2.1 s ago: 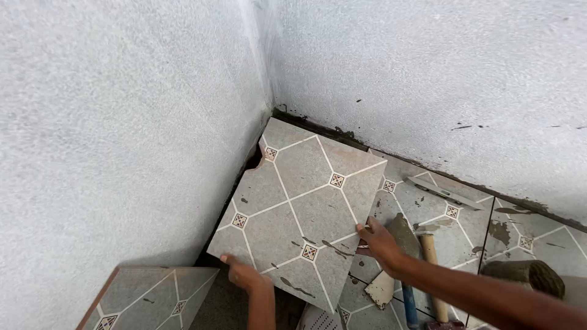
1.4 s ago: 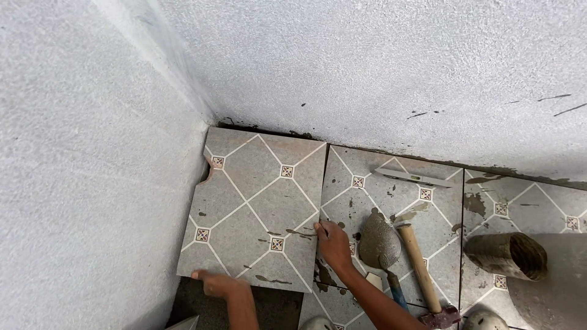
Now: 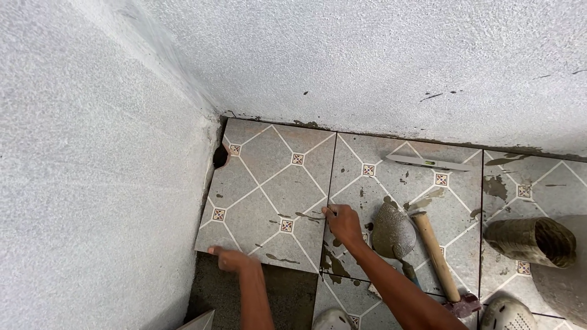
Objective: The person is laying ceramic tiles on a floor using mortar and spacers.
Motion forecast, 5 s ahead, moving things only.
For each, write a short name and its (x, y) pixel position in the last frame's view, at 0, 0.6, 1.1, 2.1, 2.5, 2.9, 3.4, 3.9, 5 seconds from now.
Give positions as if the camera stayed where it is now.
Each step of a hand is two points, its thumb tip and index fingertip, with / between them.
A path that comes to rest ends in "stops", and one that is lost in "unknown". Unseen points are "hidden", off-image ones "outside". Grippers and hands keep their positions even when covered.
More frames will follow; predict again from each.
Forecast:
grey patterned tile with a notch: (269, 191) (274, 193) (276, 180) (280, 181) (279, 181) (280, 183) (277, 184) (281, 185) (276, 191)
left hand: (207, 250)/(229, 255) (212, 247)/(235, 248) (214, 234)/(236, 234) (237, 220)/(240, 223) (246, 224)/(235, 227) (248, 225)/(235, 227) (246, 228)/(235, 228) (247, 230)/(237, 229) (250, 231)/(234, 232)
right hand: (323, 209)/(329, 219) (330, 205)/(339, 218) (325, 198)/(338, 204) (323, 261)/(326, 254) (322, 260)/(328, 255) (320, 260)/(325, 255) (324, 254)/(325, 252) (324, 258)/(326, 254) (318, 254)/(323, 249)

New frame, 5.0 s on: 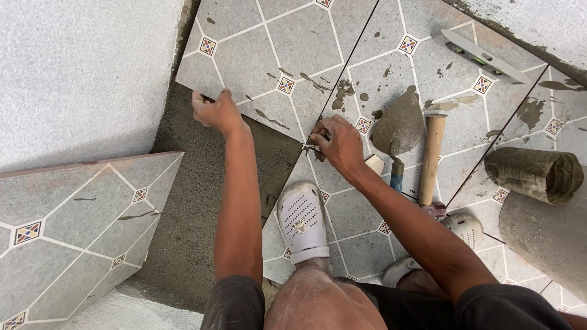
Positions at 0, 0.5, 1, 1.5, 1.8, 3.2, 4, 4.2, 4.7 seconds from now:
grey patterned tile with a notch: (276, 39) (288, 31) stops
left hand: (225, 95)/(201, 93) (305, 152)/(302, 149) (312, 152)/(305, 148) (311, 152)/(307, 147) (305, 152)/(303, 136) unknown
right hand: (312, 138)/(318, 134) (326, 126)/(330, 123) (326, 129)/(330, 126) (330, 125)/(333, 121) (342, 135)/(343, 119) (475, 220)/(481, 216) unknown

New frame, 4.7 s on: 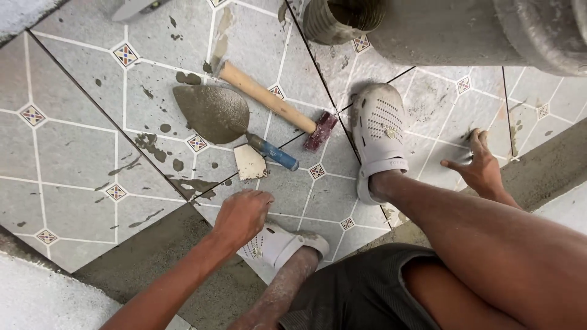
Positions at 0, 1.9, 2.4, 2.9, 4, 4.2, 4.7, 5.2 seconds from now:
trowel with blue handle: (231, 126) (231, 126) (231, 126) (231, 126) (231, 126) (231, 126) (231, 126) (30, 137)
hammer with wooden handle: (276, 104) (276, 104) (276, 104) (276, 104) (276, 104) (276, 104) (276, 104) (140, 129)
right hand: (440, 162)/(478, 130) (221, 168)/(175, 196) (254, 255)/(303, 284) (266, 111)/(277, 86) (262, 153)/(277, 146) (262, 153)/(275, 142) (240, 188)/(232, 160) (196, 173)/(169, 175)

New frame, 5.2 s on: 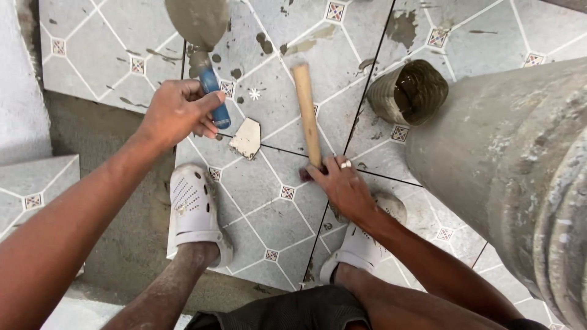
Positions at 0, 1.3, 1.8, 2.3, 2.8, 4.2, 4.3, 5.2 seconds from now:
trowel with blue handle: (202, 46) (91, 133) stops
hammer with wooden handle: (309, 124) (331, 152) (290, 183) stops
white cross tile spacer: (254, 93) (257, 99) (181, 159) (194, 160) (198, 163) (205, 164) (206, 164) (200, 161)
left hand: (222, 99)/(220, 109) (251, 101)/(247, 103) (173, 159)/(175, 155) (191, 161)/(185, 159) (191, 160)/(177, 155) (203, 162)/(190, 155) (204, 163)/(191, 155) (201, 162)/(183, 163)
right hand: (327, 178)/(309, 166) (329, 211)/(324, 188) (291, 170)/(292, 158) (188, 130)/(209, 121) (201, 163)/(210, 160) (206, 160)/(210, 156) (205, 162)/(210, 157) (199, 151)/(205, 142)

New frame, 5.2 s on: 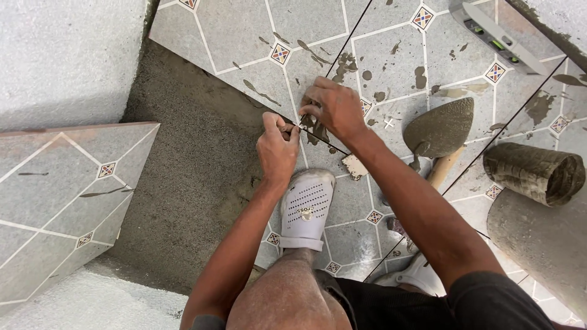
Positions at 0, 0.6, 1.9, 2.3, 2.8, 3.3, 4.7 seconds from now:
white cross tile spacer: (301, 126) (302, 128) (308, 130) (307, 124) (278, 132) stops
left hand: (297, 127)/(281, 125) (299, 131)/(284, 128) (301, 127)/(283, 110) (302, 125)/(286, 112) (287, 126)/(275, 112) (284, 125)/(272, 116) (261, 126)/(253, 122)
right hand: (300, 113)/(308, 104) (306, 121)/(310, 112) (309, 117)/(316, 109) (311, 112)/(318, 105) (344, 33)/(357, 6) (376, 7)/outside (407, 4)/outside

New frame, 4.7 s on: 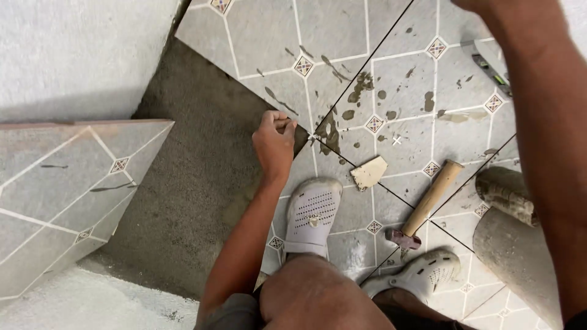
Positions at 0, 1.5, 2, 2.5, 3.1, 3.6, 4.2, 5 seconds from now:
trowel with blue handle: hidden (416, 97) (409, 97) (416, 84) stops
white cross tile spacer: (397, 140) (397, 140) (397, 140) (397, 140) (397, 140) (397, 140) (397, 140) (437, 72)
left hand: (293, 124)/(285, 120) (293, 89)/(254, 51) (282, 113)/(236, 33) (280, 122)/(241, 41) (281, 117)/(247, 35) (305, 108)/(310, 101) (379, 61)/(368, 24) (389, 67)/(385, 63)
right hand: (435, 12)/(437, 7) (415, 125)/(415, 146) (392, 117)/(412, 117) outside (273, 35)/outside (418, 71)/(420, 77) (512, 59)/(505, 62) (414, 68)/(410, 58)

